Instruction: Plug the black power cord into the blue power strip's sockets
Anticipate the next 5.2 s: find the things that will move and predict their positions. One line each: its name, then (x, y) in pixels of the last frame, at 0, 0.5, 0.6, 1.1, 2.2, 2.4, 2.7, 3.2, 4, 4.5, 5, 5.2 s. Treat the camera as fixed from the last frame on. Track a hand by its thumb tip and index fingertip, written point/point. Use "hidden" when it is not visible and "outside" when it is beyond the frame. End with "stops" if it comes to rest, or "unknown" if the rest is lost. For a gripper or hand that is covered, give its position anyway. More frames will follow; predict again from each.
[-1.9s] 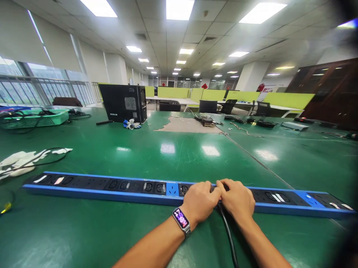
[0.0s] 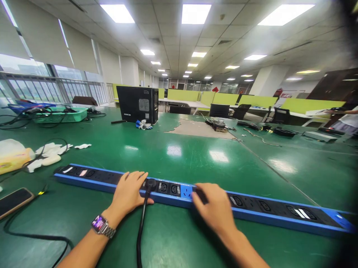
black power cord with plug: (143, 220) (197, 214) (204, 217) (191, 220) (139, 214) (140, 212) (140, 206) (191, 217) (148, 208) (146, 213) (165, 217) (200, 226)
left hand: (154, 199)/(150, 174) (153, 200)/(150, 175) (153, 200)/(150, 175) (162, 197)/(160, 175) (155, 187)/(158, 178) (154, 190)/(156, 173) (149, 193)/(149, 165) (150, 196)/(151, 167) (151, 179)/(152, 168) (151, 187)/(157, 178) (147, 193)/(148, 167) (153, 193)/(153, 171)
right hand: (195, 191)/(195, 185) (185, 184)/(184, 176) (190, 189)/(188, 181) (190, 196)/(183, 185) (196, 201)/(199, 185) (181, 197)/(184, 182) (151, 184)/(149, 177) (187, 190)/(186, 185) (188, 207)/(194, 182) (174, 202)/(179, 181) (167, 179)/(167, 171) (188, 188)/(188, 180)

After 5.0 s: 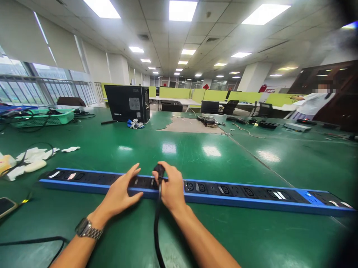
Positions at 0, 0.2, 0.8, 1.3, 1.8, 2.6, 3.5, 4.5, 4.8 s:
black power cord with plug: (157, 212) (191, 217) (173, 215) (136, 218) (172, 209) (167, 212) (140, 212) (177, 208) (136, 212)
left hand: (140, 191)/(139, 165) (145, 190)/(144, 169) (171, 176)/(172, 166) (145, 186)/(148, 176) (146, 193)/(140, 163) (164, 176)/(168, 166) (143, 195)/(141, 164) (167, 179)/(170, 171) (141, 179)/(142, 173)
right hand: (157, 175)/(158, 168) (179, 183)/(179, 175) (184, 200)/(187, 177) (180, 198)/(183, 177) (169, 180)/(167, 170) (185, 200)/(185, 179) (147, 181)/(143, 171) (185, 197)/(184, 173) (181, 195)/(180, 177)

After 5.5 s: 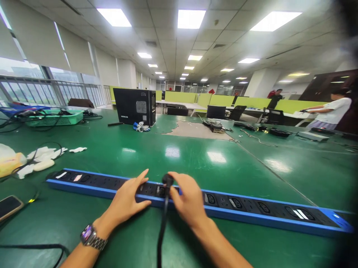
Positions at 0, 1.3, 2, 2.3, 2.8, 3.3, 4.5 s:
black power cord with plug: (164, 217) (139, 222) (182, 221) (189, 224) (159, 220) (144, 226) (150, 222)
left hand: (146, 200)/(147, 170) (149, 191)/(149, 181) (150, 201)/(148, 169) (154, 199)/(153, 173) (158, 183)/(160, 174) (150, 203)/(150, 172) (154, 183)/(152, 174)
right hand: (171, 187)/(166, 176) (186, 198)/(184, 191) (181, 191)/(176, 179) (189, 198)/(181, 186) (187, 206)/(186, 183) (156, 199)/(153, 183) (192, 209)/(194, 187)

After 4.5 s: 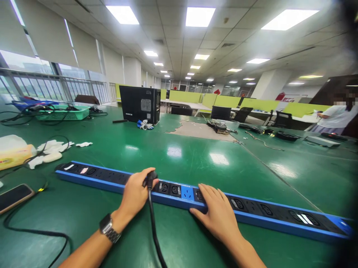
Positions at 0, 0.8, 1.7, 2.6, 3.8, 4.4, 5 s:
black power cord with plug: (152, 216) (145, 217) (197, 222) (199, 221) (141, 221) (143, 220) (201, 220)
left hand: (157, 180)/(156, 171) (148, 196)/(153, 169) (156, 195)/(155, 170) (156, 195)/(155, 171) (154, 185)/(156, 174) (157, 197)/(149, 166) (154, 197)/(148, 169)
right hand: (194, 207)/(197, 186) (150, 192)/(146, 172) (190, 192)/(188, 184) (188, 189)/(186, 182) (188, 206)/(194, 184) (181, 201)/(188, 181) (188, 187)/(187, 177)

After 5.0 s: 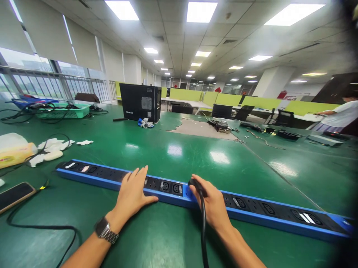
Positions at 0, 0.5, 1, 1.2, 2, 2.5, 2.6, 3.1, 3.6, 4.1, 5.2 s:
black power cord with plug: (204, 218) (207, 219) (205, 220) (198, 222) (197, 221) (288, 233) (273, 232) (247, 233) (255, 242) outside (215, 231)
right hand: (190, 185)/(189, 176) (191, 187)/(191, 179) (192, 190)/(190, 183) (190, 190)/(188, 184) (191, 188)/(193, 179) (256, 190)/(252, 187) (243, 192)/(240, 188) (229, 204)/(226, 189) (233, 191)/(230, 191) (287, 205)/(283, 205) (188, 201)/(199, 200)

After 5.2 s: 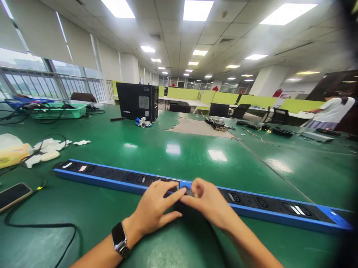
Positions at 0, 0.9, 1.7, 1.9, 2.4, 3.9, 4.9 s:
black power cord with plug: (210, 225) (119, 214) (131, 220) (134, 221) (135, 224) (80, 231) (75, 233)
left hand: (176, 208)/(180, 187) (138, 173)/(138, 165) (151, 181)/(154, 173) (152, 181)/(155, 174) (155, 186)/(154, 174) (101, 170)/(100, 164) (96, 170)/(97, 164)
right hand: (184, 198)/(195, 196) (192, 187)/(191, 191) (191, 188)/(190, 192) (191, 188)/(190, 192) (190, 189)/(190, 192) stops

